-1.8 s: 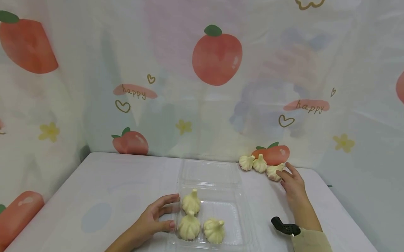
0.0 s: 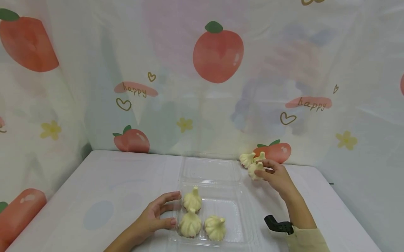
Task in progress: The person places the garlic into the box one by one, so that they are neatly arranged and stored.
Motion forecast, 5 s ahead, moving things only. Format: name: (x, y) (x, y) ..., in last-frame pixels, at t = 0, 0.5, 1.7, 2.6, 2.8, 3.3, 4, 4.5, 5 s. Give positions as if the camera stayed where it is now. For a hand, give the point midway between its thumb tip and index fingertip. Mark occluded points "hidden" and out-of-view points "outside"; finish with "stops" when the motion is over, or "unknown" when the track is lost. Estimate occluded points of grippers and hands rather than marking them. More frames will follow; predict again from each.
white garlic bulb: (256, 171) (250, 170) (237, 174) (227, 182) (226, 183) (222, 189) (217, 199) (215, 199) (212, 205)
right hand: (262, 166) (257, 166) (245, 171) (235, 180) (234, 182) (230, 188) (225, 197) (222, 198) (219, 203)

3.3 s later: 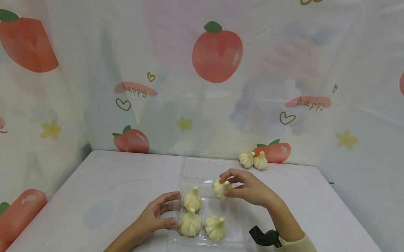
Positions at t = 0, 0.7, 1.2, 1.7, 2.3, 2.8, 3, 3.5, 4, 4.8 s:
white garlic bulb: (222, 189) (217, 198) (215, 199) (212, 204) stops
right hand: (229, 188) (224, 196) (222, 197) (219, 203) (219, 206) (222, 198) (228, 189) (251, 166) (268, 157) (274, 154)

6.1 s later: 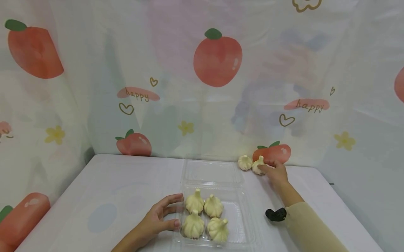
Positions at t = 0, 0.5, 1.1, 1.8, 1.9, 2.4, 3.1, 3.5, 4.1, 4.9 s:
white garlic bulb: (259, 167) (260, 169) (266, 172) (265, 170) (263, 170) (255, 172) (246, 183) (240, 190) (237, 203) (237, 219)
right hand: (267, 164) (268, 164) (273, 167) (273, 165) (272, 165) (262, 168) (253, 179) (249, 186) (244, 200) (242, 216)

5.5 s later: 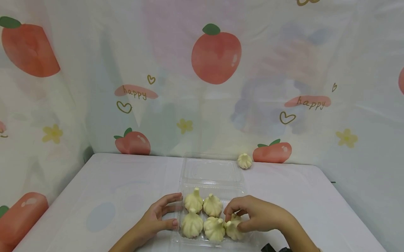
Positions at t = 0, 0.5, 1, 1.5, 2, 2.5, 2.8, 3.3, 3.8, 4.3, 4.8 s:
white garlic bulb: (244, 161) (244, 161) (244, 161) (244, 161) (244, 161) (244, 161) (244, 161) (244, 163) (248, 170) (250, 170) (241, 178)
right hand: (241, 224) (238, 219) (245, 193) (253, 179) (260, 172) (271, 157) (264, 158) (254, 160) (252, 162) (258, 166) (247, 175)

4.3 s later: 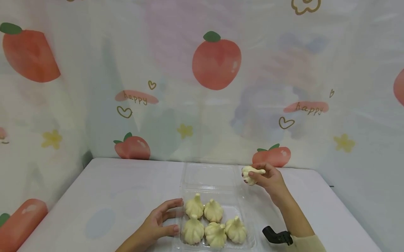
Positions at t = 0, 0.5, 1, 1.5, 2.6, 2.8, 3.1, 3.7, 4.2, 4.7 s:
white garlic bulb: (250, 175) (242, 183) (237, 194) (236, 201) (233, 210) stops
left hand: (188, 211) (188, 210) (188, 210) (188, 211) (188, 210) (188, 210) (188, 210) (188, 210) (188, 210) (180, 195)
right hand: (257, 171) (247, 179) (241, 191) (242, 200) (241, 198) (244, 189) (252, 174) (248, 180) (253, 187) (258, 198)

